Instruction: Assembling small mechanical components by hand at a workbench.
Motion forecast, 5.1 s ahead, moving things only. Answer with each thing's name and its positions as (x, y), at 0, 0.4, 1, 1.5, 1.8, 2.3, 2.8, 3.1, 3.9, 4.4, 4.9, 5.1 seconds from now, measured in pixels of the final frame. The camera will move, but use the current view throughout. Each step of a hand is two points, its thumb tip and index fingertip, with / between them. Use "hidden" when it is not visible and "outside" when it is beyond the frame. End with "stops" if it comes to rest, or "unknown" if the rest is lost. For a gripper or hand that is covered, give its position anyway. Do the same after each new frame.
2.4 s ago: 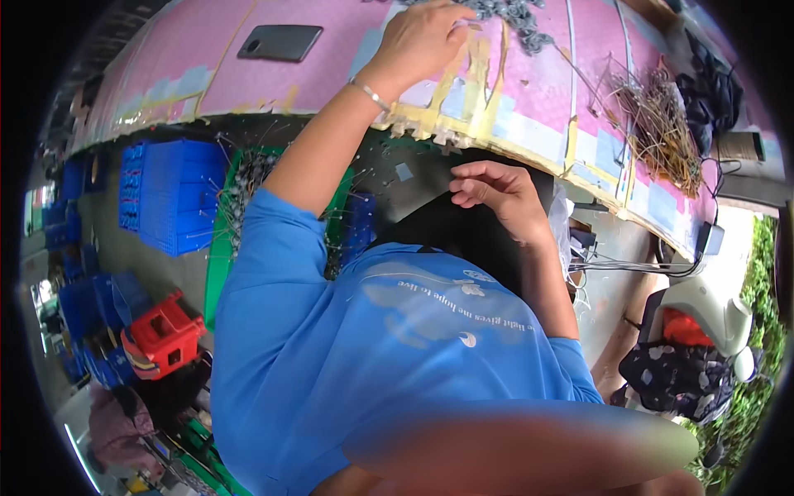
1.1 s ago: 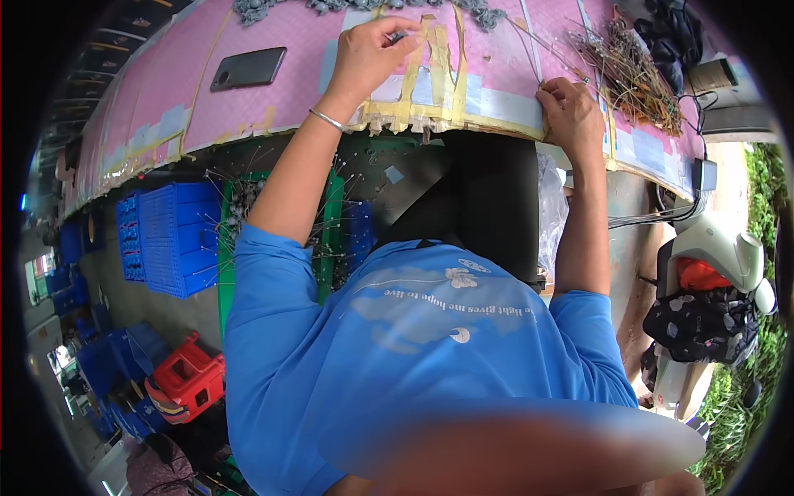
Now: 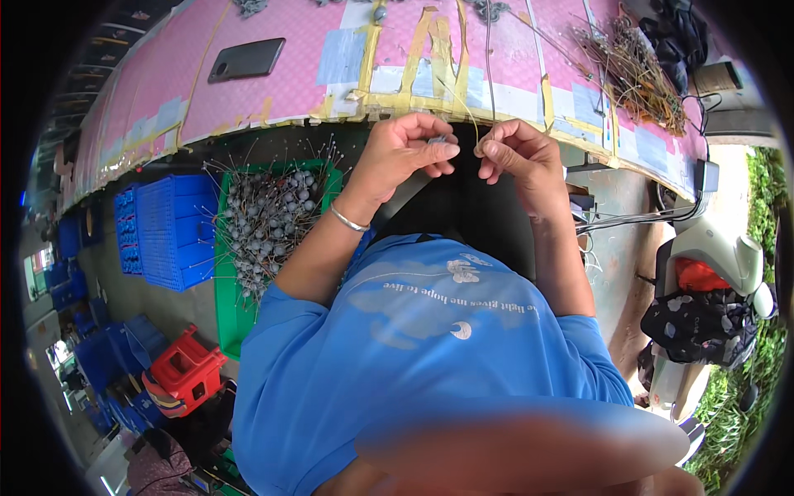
grey plastic housing half: (443, 141) (460, 122) (456, 138) (472, 160) (467, 158) (450, 138) (453, 159) (446, 162) (434, 135) (437, 146) (455, 142) (456, 136)
thin metal cable: (475, 118) (470, 130) (449, 133) (486, 187) (498, 209) (481, 189) (492, 198) (482, 199) hidden hidden hidden hidden
grey domed plastic cap: hidden hidden hidden hidden hidden hidden hidden hidden (452, 124) (445, 142) (461, 139) (460, 133)
left hand: (449, 148)/(451, 134) (460, 130)/(465, 104) (445, 129)/(459, 121) (465, 148)/(474, 144) (460, 148)/(465, 141) (451, 157)/(454, 119) (452, 178)/(458, 142) (445, 183)/(450, 146) (443, 155)/(434, 115) (444, 156)/(442, 129) (456, 160)/(459, 123) (460, 162)/(457, 116)
right hand: (490, 143)/(491, 142) (476, 154)/(477, 155) (469, 154)/(466, 141) (496, 125)/(488, 127) (474, 122)/(468, 127) (463, 93)/(457, 87) outside (503, 0)/outside (462, 133)/(455, 117) (454, 150)/(450, 138) (469, 137)/(450, 126) (470, 130)/(451, 119)

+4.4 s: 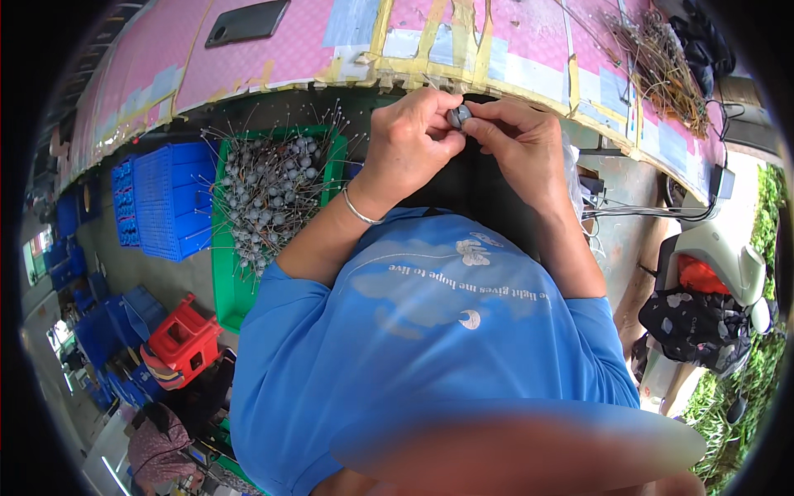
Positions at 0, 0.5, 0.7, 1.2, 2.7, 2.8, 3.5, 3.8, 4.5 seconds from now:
grey plastic housing half: (454, 118) (474, 115) (475, 109) (468, 109) hidden hidden hidden hidden hidden
grey domed plastic cap: (463, 114) (480, 113) (480, 106) (469, 108) hidden hidden hidden hidden hidden
grey plastic housing half: outside outside outside outside outside outside (413, 31) (417, 68) (480, 94)
thin metal cable: hidden hidden hidden hidden hidden hidden (546, 17) (569, 29) (502, 55)
left hand: (460, 129)/(461, 100) (473, 135)/(479, 95) (479, 137)/(478, 88) (460, 125)/(454, 101) (362, 13)/outside outside (419, 41)/(421, 21) (425, 79)/(428, 55) (480, 103)/(487, 76)
right hand: (472, 124)/(468, 111) (490, 111)/(470, 97) (492, 104)/(470, 91) (504, 99)/(490, 88) (441, 144)/(428, 130) (453, 136)/(440, 120) (568, 50)/(574, 49) (578, 58)/(585, 54) (510, 103)/(507, 92)

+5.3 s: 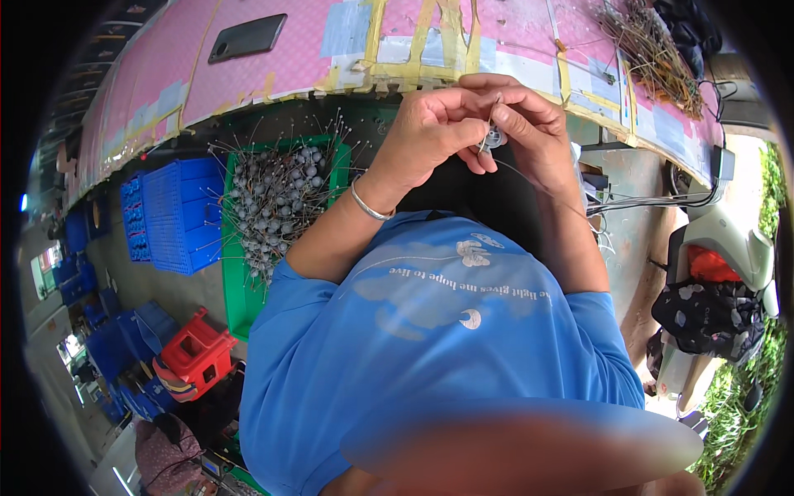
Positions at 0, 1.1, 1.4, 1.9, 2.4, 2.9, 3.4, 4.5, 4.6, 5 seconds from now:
grey plastic housing half: (493, 136) (454, 110) (459, 113) (472, 114) (444, 99) (448, 121) (470, 114) (432, 131) (421, 136) (360, 169)
thin metal cable: (536, 184) (520, 158) (516, 153) (525, 153) (473, 121) (425, 85) hidden (450, 170) (430, 210) hidden
grey domed plastic cap: hidden hidden hidden outside (463, 89) (459, 116) (476, 110) (434, 127) (423, 132) (361, 164)
left hand: (485, 124)/(499, 118) (458, 131)/(460, 93) (459, 136)/(462, 99) (471, 134)/(474, 98) (453, 118)/(445, 81) (458, 131)/(455, 107) (468, 134)/(475, 89) (429, 147)/(416, 129) (416, 153)/(404, 135) (353, 181)/(346, 166)
right hand: (504, 97)/(483, 94) outside outside outside (471, 100)/(465, 80) (466, 128)/(462, 111) (486, 102)/(464, 94) (465, 102)/(452, 101) (450, 109)/(437, 108) (393, 143)/(385, 142)

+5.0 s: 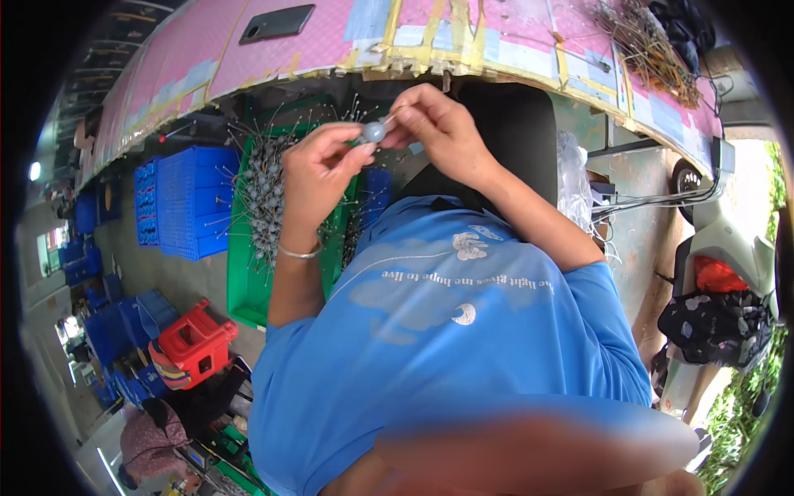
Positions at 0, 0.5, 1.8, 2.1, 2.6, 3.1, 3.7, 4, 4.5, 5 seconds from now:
grey plastic housing half: hidden hidden (428, 51) (440, 57) (453, 76) (480, 106) (468, 84) (460, 86) (468, 102) (462, 89)
thin metal cable: hidden (529, 43) (442, 5) (466, 31) (486, 129) (484, 166) (527, 138) (514, 110) (512, 130) (507, 119)
left hand: (366, 147)/(361, 134) (310, 108)/(299, 90) (421, 49)/(421, 32) (436, 67)/(440, 44) (442, 68)/(459, 61) (473, 92)/(483, 93) (468, 101)/(471, 68) (461, 104)/(463, 72) (469, 119)/(473, 91) (467, 106)/(465, 78)
right hand: (405, 112)/(398, 112) (559, 44)/(565, 37) (450, 40)/(448, 37) (464, 65)/(463, 62) (477, 113)/(474, 105) (500, 74)/(487, 79) (472, 56)/(465, 59) outside outside outside

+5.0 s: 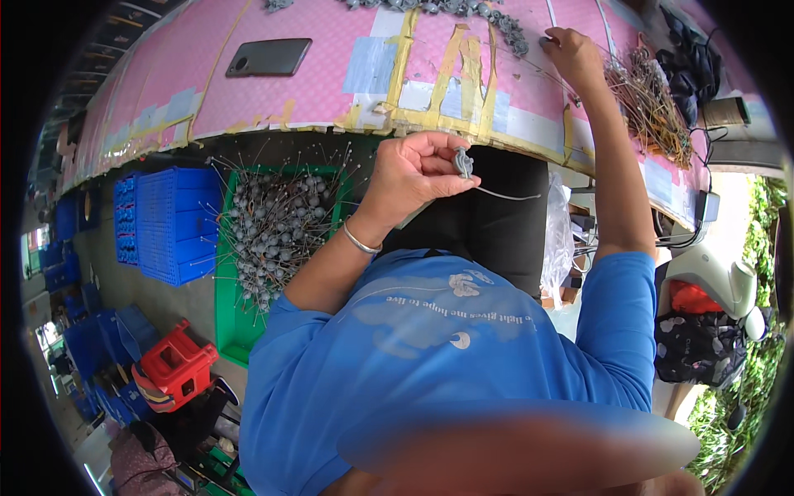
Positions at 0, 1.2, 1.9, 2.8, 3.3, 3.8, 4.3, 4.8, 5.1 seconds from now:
grey plastic housing half: (463, 164) (475, 167) (472, 158) (450, 188) (424, 203) hidden hidden hidden hidden
thin metal cable: (504, 196) (488, 189) (496, 134) (431, 224) (433, 256) hidden hidden hidden hidden
grey domed plastic cap: (545, 42) (481, 163) (476, 154) (452, 185) (425, 202) hidden hidden hidden hidden
grey plastic housing half: hidden hidden hidden hidden hidden hidden hidden (456, 28) (473, 136)
thin metal cable: hidden hidden hidden hidden hidden (546, 74) (542, 52) (561, 63) (562, 52)
left hand: (467, 184)/(465, 150) (468, 179)/(476, 142) (472, 174)/(458, 130) (444, 198)/(442, 177) (417, 217)/(412, 198) (261, 234)/(248, 212) (483, 29)/(488, 18) (464, 38)/(466, 28) (478, 143)/(481, 122)
right hand: (542, 38)/(543, 30) (492, 158)/(478, 143) (489, 156)/(479, 143) (468, 189)/(461, 169) (449, 187)/(434, 182) (560, 98)/(569, 94) (576, 89)/(577, 94) (557, 83)/(545, 79) (577, 63)/(566, 60)

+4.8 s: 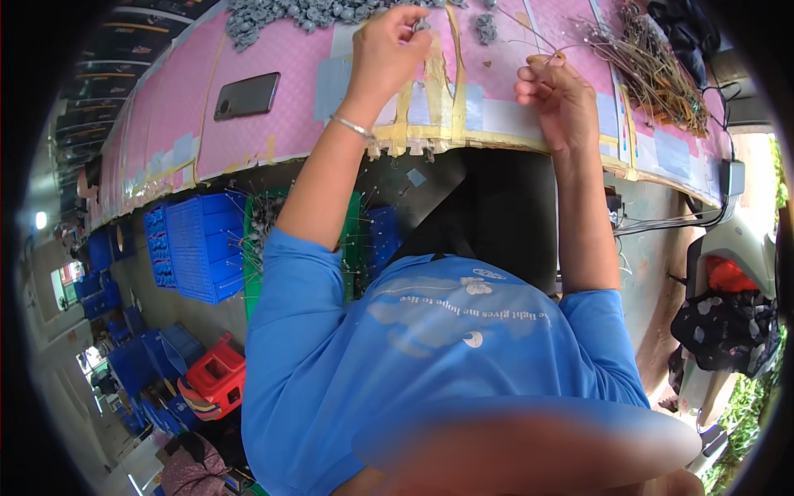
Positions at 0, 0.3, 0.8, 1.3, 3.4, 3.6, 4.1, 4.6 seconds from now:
grey plastic housing half: (419, 26) (455, 138) (454, 138) (442, 144) (447, 173) (441, 170) (425, 166) (434, 175)
thin metal cable: (543, 40) (542, 27) (461, 103) (459, 169) (509, 205) (495, 202) hidden hidden
left hand: (430, 34)/(431, 23) (460, 146)/(463, 122) (456, 154)/(458, 125) (433, 140)/(445, 124) (453, 193)/(451, 154) (448, 190)/(442, 149) (433, 184)/(422, 144) (439, 184)/(433, 153)
right hand: (543, 64)/(530, 61) (561, 37)/(548, 36) (473, 132)/(469, 140) (474, 175)/(469, 172) (428, 69)/(430, 59) (431, 70)/(430, 58) (446, 169)/(437, 149) (453, 179)/(450, 164)

